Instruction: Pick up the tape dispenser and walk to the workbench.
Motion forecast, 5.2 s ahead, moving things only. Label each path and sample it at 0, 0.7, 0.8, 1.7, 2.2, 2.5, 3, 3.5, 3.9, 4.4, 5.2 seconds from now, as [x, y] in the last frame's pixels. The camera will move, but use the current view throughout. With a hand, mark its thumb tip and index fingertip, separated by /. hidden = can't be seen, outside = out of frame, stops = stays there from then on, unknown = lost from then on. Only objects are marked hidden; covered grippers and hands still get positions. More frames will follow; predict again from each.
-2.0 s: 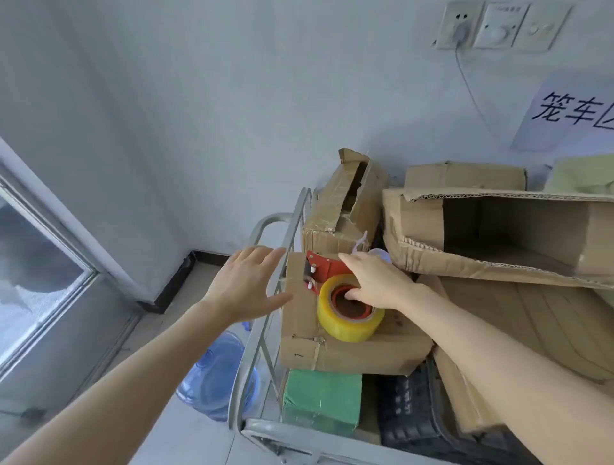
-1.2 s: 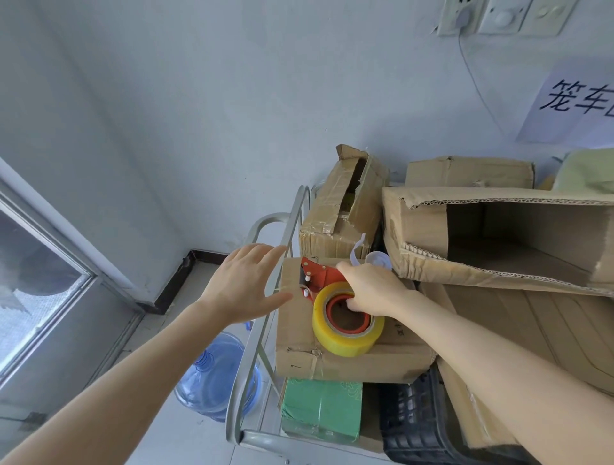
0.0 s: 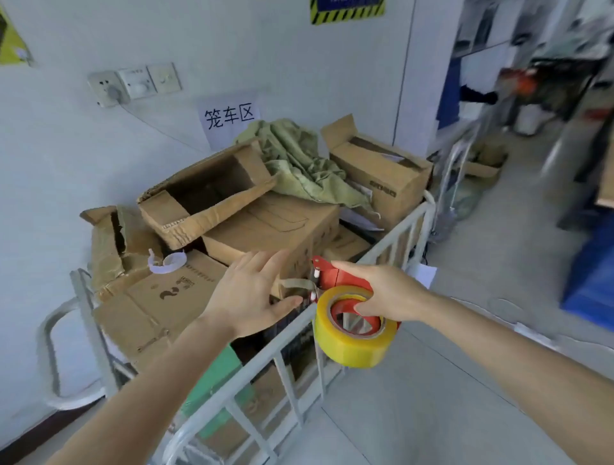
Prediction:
red tape dispenser with yellow tape roll: [351, 315] outside outside outside outside outside outside outside outside outside outside
left hand: [302, 296]/[287, 251] outside/[611, 245] outside outside outside outside outside outside outside outside outside
right hand: [351, 306]/[329, 253] outside outside outside outside outside outside outside outside outside outside

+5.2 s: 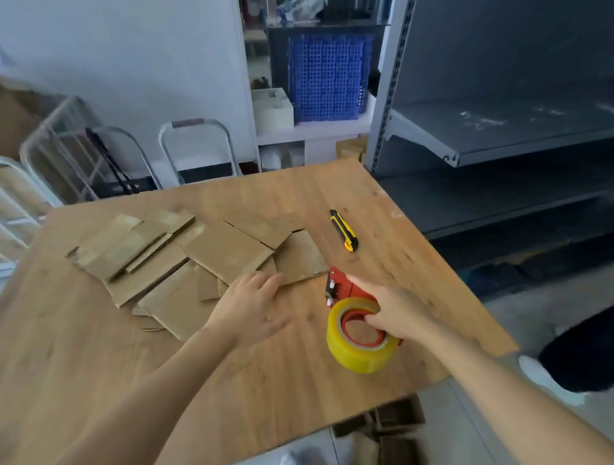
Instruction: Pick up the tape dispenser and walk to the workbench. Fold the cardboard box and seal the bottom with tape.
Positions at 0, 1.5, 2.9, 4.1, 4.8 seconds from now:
red tape dispenser with yellow tape roll: [360, 324] [376, 292] [382, 280] stops
small brown cardboard box: [236, 245] [236, 245] [230, 256] [261, 318] [284, 323]
left hand: [295, 315]/[283, 273] [313, 265]/[293, 242] [211, 259]/[179, 240] [215, 305]/[216, 302] [242, 330]/[245, 308]
right hand: [366, 314]/[347, 268] [379, 278]/[369, 239] [259, 246]/[273, 233] [293, 300]/[296, 306] [305, 340]/[302, 283]

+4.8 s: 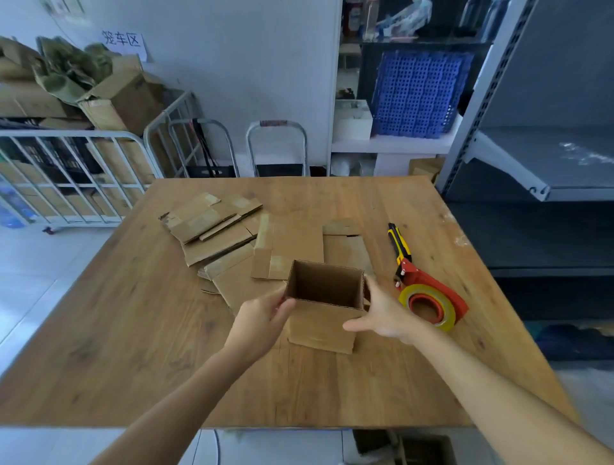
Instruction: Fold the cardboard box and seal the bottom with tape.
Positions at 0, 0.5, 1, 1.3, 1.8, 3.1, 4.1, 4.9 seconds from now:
red tape dispenser with yellow tape roll: [429, 298] [429, 298] [429, 298] [429, 298] [429, 298] [429, 298] [426, 305] [410, 275]
small brown cardboard box: [325, 307] [326, 298] [326, 292] stops
left hand: [290, 298]/[296, 281] [291, 291]/[292, 266] [312, 298]/[311, 270] [310, 292]/[310, 268] [313, 287]/[313, 271] [314, 284]/[311, 274] [323, 285]/[316, 266] [323, 287]/[318, 263]
right hand: [341, 326]/[349, 276] [344, 317]/[346, 268] [342, 310]/[344, 261] [348, 299]/[358, 252] [345, 289]/[340, 281] [345, 297]/[344, 288] [426, 303]/[435, 293] [418, 271]/[422, 264]

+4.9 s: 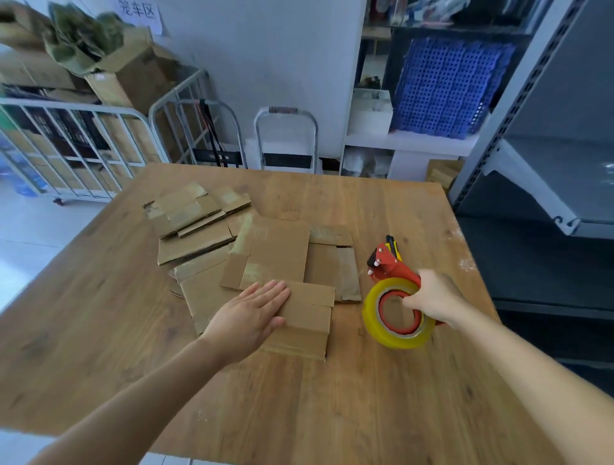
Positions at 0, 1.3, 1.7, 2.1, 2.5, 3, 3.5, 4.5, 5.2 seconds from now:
red tape dispenser with yellow tape roll: [398, 302] [317, 269] [310, 271] [318, 279] [317, 279] [315, 280] [327, 277] [323, 279] [373, 287]
left hand: [285, 315]/[289, 283] [262, 241]/[278, 267] [262, 258]/[269, 268] [257, 264]/[257, 268] [257, 266]/[253, 269] [254, 265]/[250, 263] [264, 259]/[257, 263] [260, 253]/[253, 257] [215, 252]/[209, 254]
right hand: [405, 303]/[410, 294] [335, 265]/[344, 252] [329, 264]/[334, 251] [340, 267]/[330, 262] [348, 270]/[320, 238] [338, 271]/[317, 256] [344, 287]/[323, 254] [335, 307]/[308, 256] [389, 315]/[354, 266]

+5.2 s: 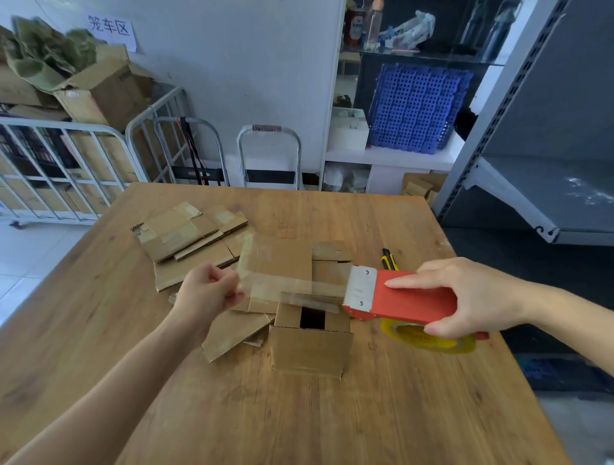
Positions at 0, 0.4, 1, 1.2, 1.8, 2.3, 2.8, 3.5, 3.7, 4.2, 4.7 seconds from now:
red tape dispenser with yellow tape roll: [414, 305] [402, 294] [395, 311] [393, 326] [385, 316] [390, 324] stops
left hand: [235, 276]/[229, 279] [270, 304]/[233, 275] [284, 311]/[231, 256] [285, 312]/[234, 259] [240, 300]/[242, 313] [243, 295]/[247, 303] [261, 319]/[263, 331] [243, 312]/[251, 321] [261, 318]/[264, 332] [272, 319]/[246, 320] [323, 361]/[305, 286]
right hand: [420, 330]/[383, 284] [405, 308]/[369, 274] [398, 317]/[358, 290] [395, 335]/[354, 306] [389, 328]/[346, 301] [391, 337]/[355, 305] [391, 337]/[354, 305] [390, 336]/[355, 302] [391, 337]/[354, 304] [390, 339]/[356, 303] [395, 342]/[349, 303]

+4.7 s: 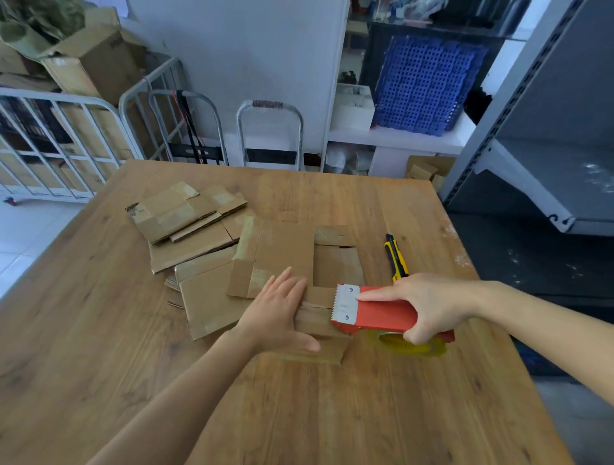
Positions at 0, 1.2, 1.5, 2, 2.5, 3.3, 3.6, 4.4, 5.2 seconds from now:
red tape dispenser with yellow tape roll: [395, 316] [432, 314] [423, 319] [424, 324] [451, 330] [411, 329] [411, 326] [428, 362] [446, 368]
small brown cardboard box: [309, 326] [321, 320] [325, 321] [326, 325] [334, 325] [328, 328] stops
left hand: [324, 350]/[307, 272] [319, 344]/[306, 273] [320, 343]/[312, 273] [327, 281]/[315, 294] [353, 296]/[319, 296] [355, 306]/[336, 299] stops
right hand: [400, 333]/[353, 291] [437, 345]/[387, 291] [427, 338]/[381, 294] [428, 343]/[387, 296] [458, 354]/[414, 304] [402, 337]/[361, 309] [400, 334]/[377, 319] [416, 362]/[392, 346] [453, 360]/[443, 353]

